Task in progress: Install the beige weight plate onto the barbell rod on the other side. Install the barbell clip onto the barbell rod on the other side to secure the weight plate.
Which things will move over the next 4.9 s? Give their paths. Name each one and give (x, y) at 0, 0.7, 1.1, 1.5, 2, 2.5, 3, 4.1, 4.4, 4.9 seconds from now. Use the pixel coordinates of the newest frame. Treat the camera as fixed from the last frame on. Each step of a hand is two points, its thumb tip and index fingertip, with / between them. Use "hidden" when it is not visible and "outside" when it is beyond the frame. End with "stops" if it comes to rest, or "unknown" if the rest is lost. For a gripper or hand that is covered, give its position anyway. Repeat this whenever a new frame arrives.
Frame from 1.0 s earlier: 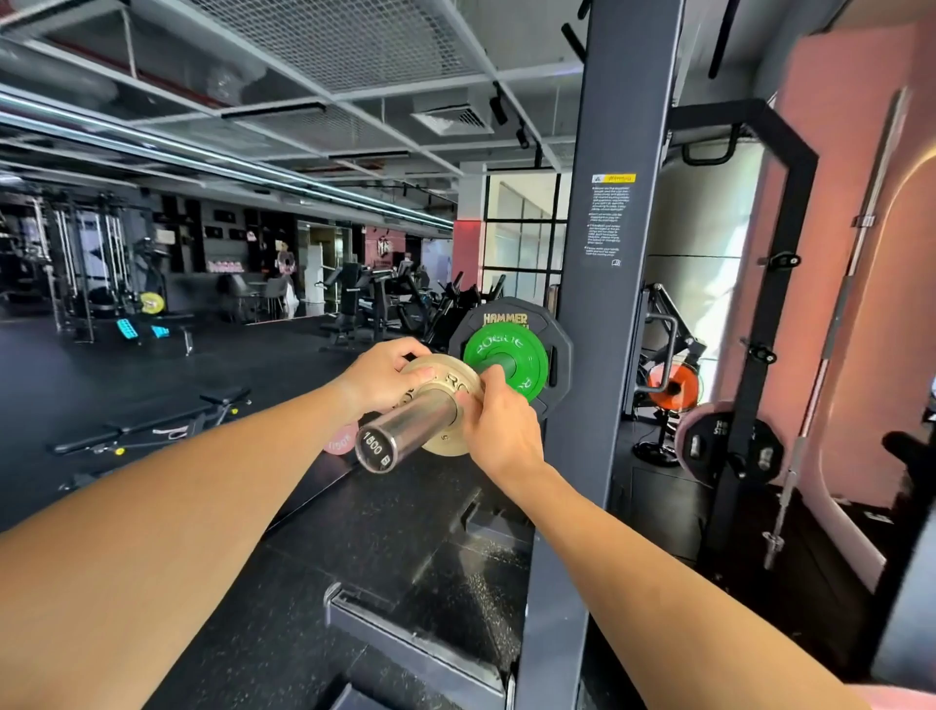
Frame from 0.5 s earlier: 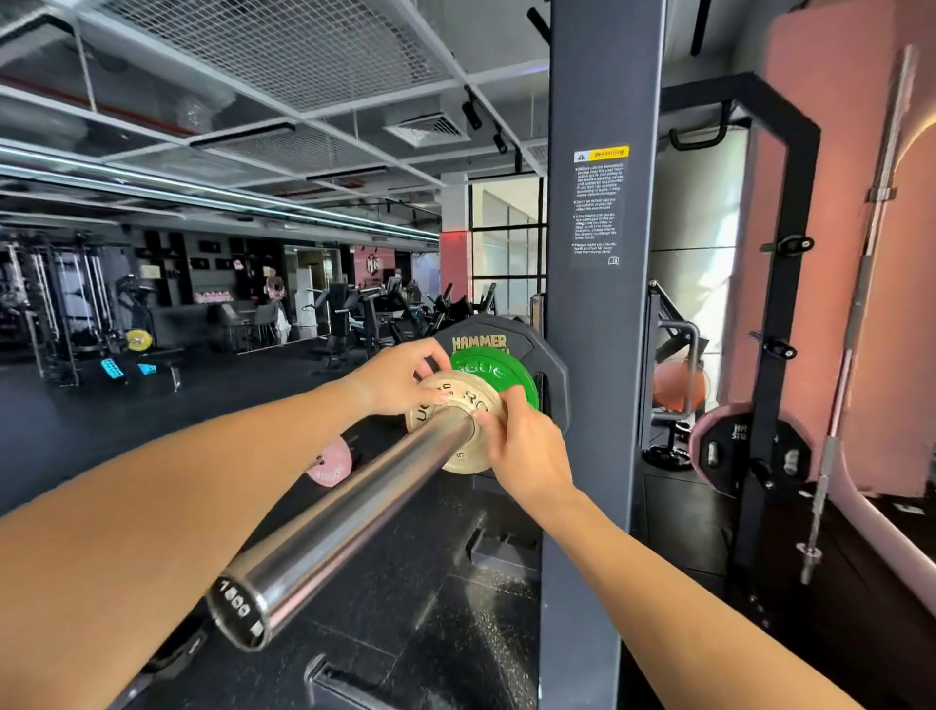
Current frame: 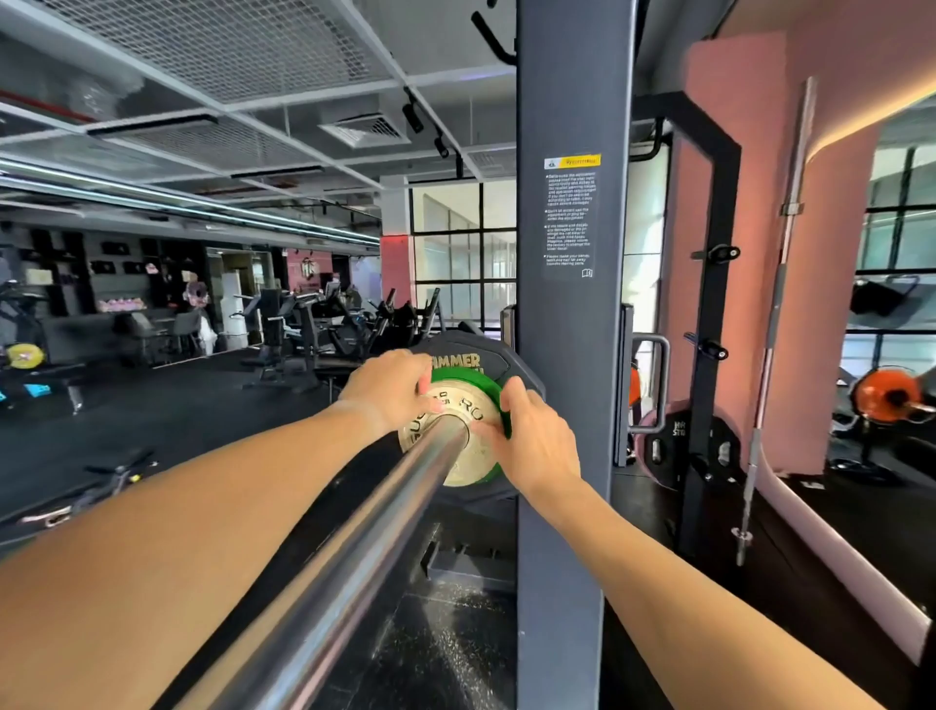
black barbell clip: hidden hidden outside outside outside outside outside outside outside (749, 417)
left hand: (440, 409)/(419, 394) (397, 424)/(432, 412) (408, 425)/(436, 406) (556, 398)/(560, 375) outside outside outside outside outside outside
right hand: (477, 420)/(506, 409) (501, 467)/(471, 404) (484, 470)/(474, 408) (641, 445)/(636, 396) outside outside outside outside outside outside

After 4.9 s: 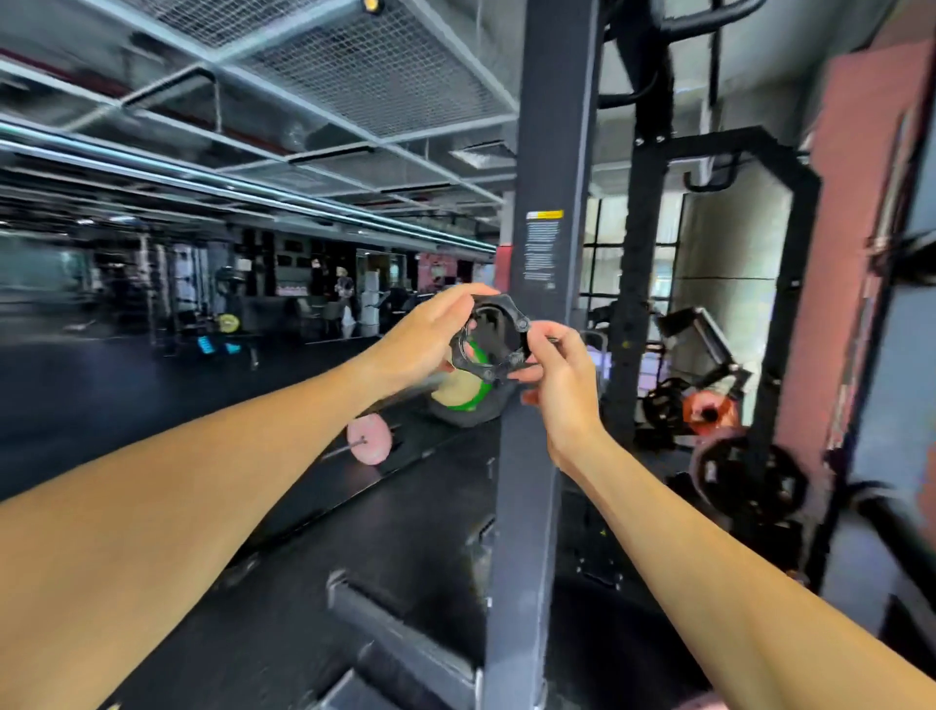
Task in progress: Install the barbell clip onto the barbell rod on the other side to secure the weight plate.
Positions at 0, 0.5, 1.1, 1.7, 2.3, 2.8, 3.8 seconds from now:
black barbell clip: (491, 338) (290, 420) (333, 411) (401, 394) (447, 381) (456, 381) (457, 382)
left hand: (456, 300)/(490, 300) (254, 381)/(284, 381) (300, 387)/(319, 381) (392, 367)/(391, 372) (437, 357)/(435, 361) (433, 359)/(435, 368) (432, 356)/(439, 361)
right hand: (519, 337)/(515, 338) (306, 417)/(312, 420) (331, 412)/(346, 410) (405, 382)/(415, 379) (450, 368)/(458, 366) (469, 362)/(473, 373) (467, 379)/(463, 384)

